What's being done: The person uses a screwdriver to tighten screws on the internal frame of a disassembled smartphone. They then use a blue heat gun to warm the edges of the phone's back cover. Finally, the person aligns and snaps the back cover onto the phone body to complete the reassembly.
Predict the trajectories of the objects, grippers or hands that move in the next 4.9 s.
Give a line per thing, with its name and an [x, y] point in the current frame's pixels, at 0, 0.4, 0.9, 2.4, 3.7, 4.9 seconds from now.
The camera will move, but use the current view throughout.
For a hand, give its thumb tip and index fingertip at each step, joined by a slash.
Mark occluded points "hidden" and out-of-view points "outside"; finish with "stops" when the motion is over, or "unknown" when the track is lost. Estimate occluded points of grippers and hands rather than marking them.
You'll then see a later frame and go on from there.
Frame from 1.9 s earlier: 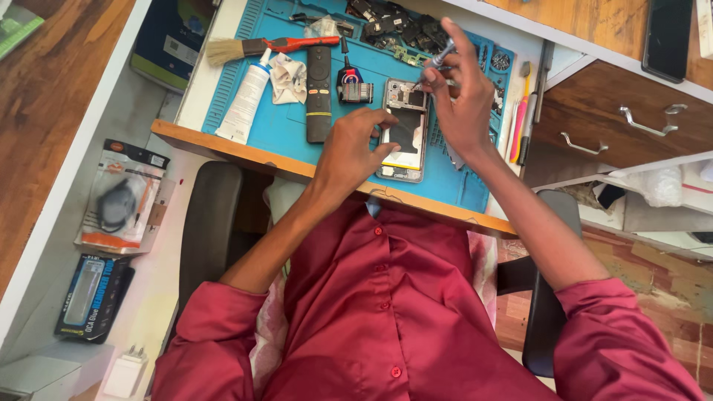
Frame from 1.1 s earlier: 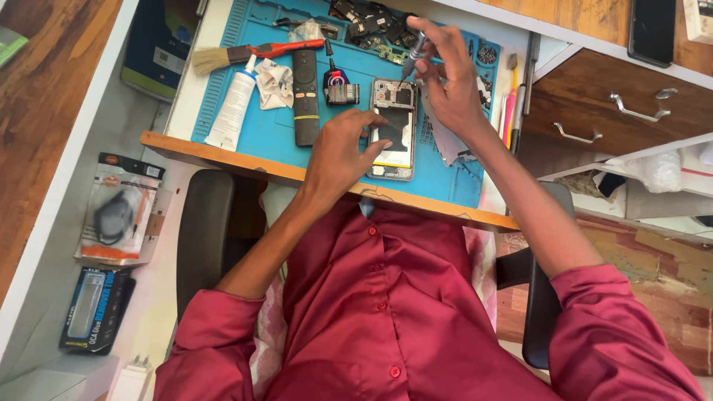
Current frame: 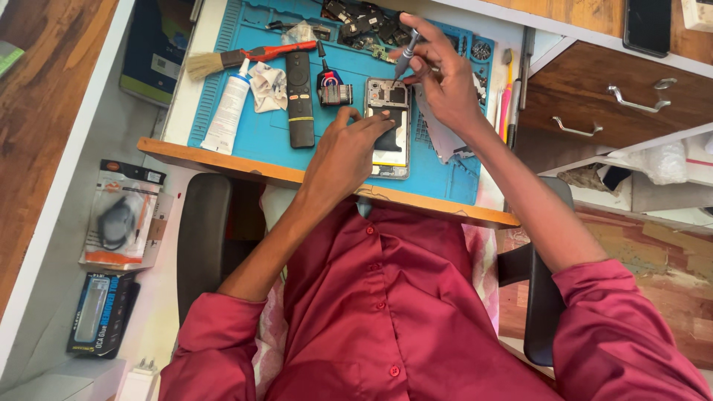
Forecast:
silver-blue precision screwdriver: [405, 56] [408, 55] [434, 63] [418, 75] [422, 75] [492, 28]
left hand: [366, 142]/[389, 121] [373, 142]/[393, 120] [380, 140]/[394, 119] stops
right hand: [406, 57]/[404, 15] [397, 66]/[404, 17] [428, 70]/[446, 20] [425, 79]/[410, 43] [414, 92]/[413, 49] [490, 30]/outside

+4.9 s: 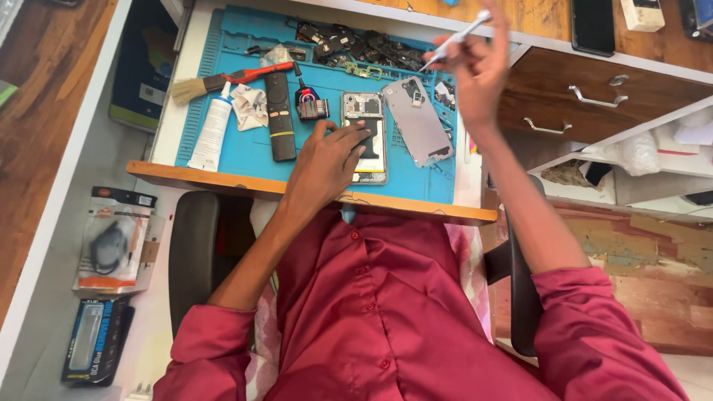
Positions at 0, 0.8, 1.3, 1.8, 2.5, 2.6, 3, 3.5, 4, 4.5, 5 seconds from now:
silver-blue precision screwdriver: [453, 41] [432, 62] [424, 59] [409, 73] [379, 94] [379, 94] [379, 94] [419, 108] [414, 142] [402, 140] [402, 141]
left hand: [359, 150]/[365, 131] [362, 151]/[367, 132] [359, 150]/[368, 132] [356, 130]/[357, 116] [365, 138]/[355, 126] [365, 135]/[356, 125] [359, 131]/[354, 126] [358, 133]/[353, 129] [373, 156]/[370, 147] stops
right hand: [451, 43]/[488, 1] [427, 62]/[445, 20] [416, 63]/[441, 21] [410, 75]/[425, 38] [382, 99]/[395, 53] [380, 100]/[394, 53] [380, 100]/[394, 53] [408, 114]/[422, 71] [406, 144]/[421, 110] [393, 143]/[410, 106] [394, 146]/[411, 104]

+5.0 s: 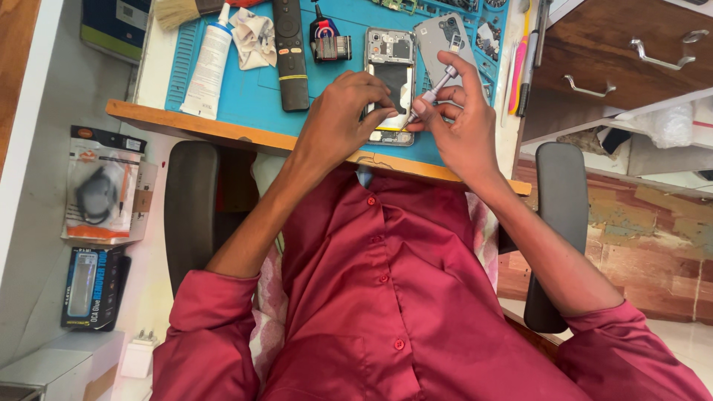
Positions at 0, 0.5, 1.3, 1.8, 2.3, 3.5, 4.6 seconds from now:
silver-blue precision screwdriver: [428, 98] [429, 98] [424, 102] [412, 113] [413, 112] [402, 123] [409, 109]
left hand: [391, 114]/[389, 100] [392, 128]/[389, 123] [384, 121]/[386, 117] [383, 106]/[386, 100] [387, 89]/[383, 85] [383, 137]/[380, 126] [386, 140]/[378, 129]
right hand: [417, 103]/[443, 53] [417, 101]/[445, 52] [415, 108]/[438, 54] [418, 122]/[411, 81] [411, 120]/[413, 78] [419, 129]/[394, 108] [404, 126]/[403, 83]

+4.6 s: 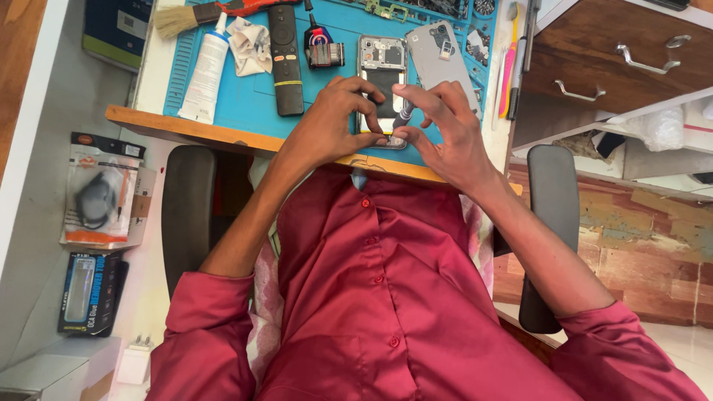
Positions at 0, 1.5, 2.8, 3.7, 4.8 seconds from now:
silver-blue precision screwdriver: [404, 114] [400, 121] [421, 99] [426, 95] [420, 109]
left hand: [383, 144]/[375, 134] [383, 145]/[377, 133] [380, 127]/[384, 115] [385, 128]/[386, 118] [379, 144]/[368, 133]
right hand: [400, 130]/[398, 89] [408, 124]/[390, 100] [414, 109]/[442, 53] [419, 105]/[456, 49] [406, 112]/[431, 64]

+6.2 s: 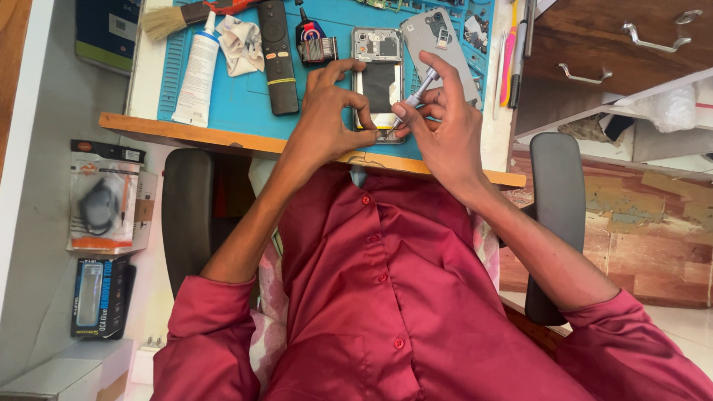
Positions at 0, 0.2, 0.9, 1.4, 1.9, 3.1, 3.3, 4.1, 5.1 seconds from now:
silver-blue precision screwdriver: [412, 101] [413, 101] [407, 105] [403, 113] [406, 111] [406, 113] [401, 116] [396, 126] [390, 127]
left hand: [372, 139]/[363, 131] [372, 139]/[363, 129] [371, 138]/[363, 128] [372, 140]/[364, 129] [381, 142]/[367, 131] [378, 144]/[367, 132] [372, 122]/[362, 112] [373, 90]/[365, 88] [374, 100]/[367, 95]
right hand: [396, 107]/[422, 54] [397, 107]/[424, 52] [392, 116]/[413, 63] [398, 127]/[405, 75] [398, 124]/[409, 70] [398, 125]/[410, 72] [401, 128]/[393, 89] [397, 135]/[382, 110] [408, 133]/[378, 114]

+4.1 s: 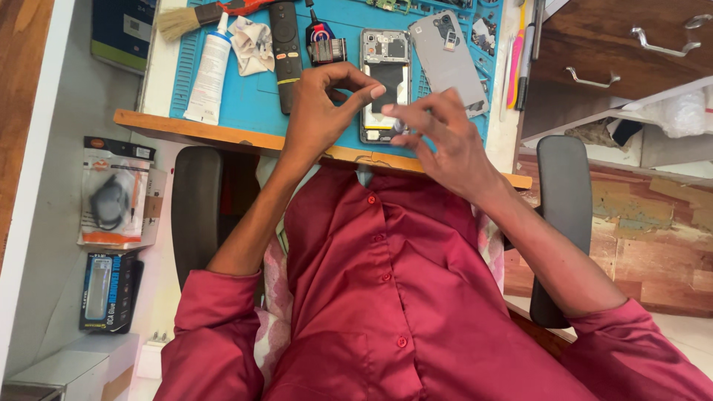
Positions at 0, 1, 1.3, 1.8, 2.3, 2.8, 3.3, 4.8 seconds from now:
silver-blue precision screwdriver: [403, 126] [398, 127] [397, 125] [401, 120] [443, 89] [433, 96] [434, 96] [445, 96]
left hand: [381, 90]/[373, 88] [382, 100]/[375, 95] [377, 96]/[376, 91] [377, 99]/[376, 90] [396, 128]/[393, 115] [394, 131]/[394, 117] [395, 131]/[393, 117] [396, 127]/[387, 118]
right hand: [404, 135]/[389, 110] [415, 133]/[386, 114] [415, 130]/[385, 108] [397, 138]/[397, 98] [432, 100]/[478, 49] [420, 109]/[460, 56] [419, 111]/[460, 57] [430, 102]/[460, 50]

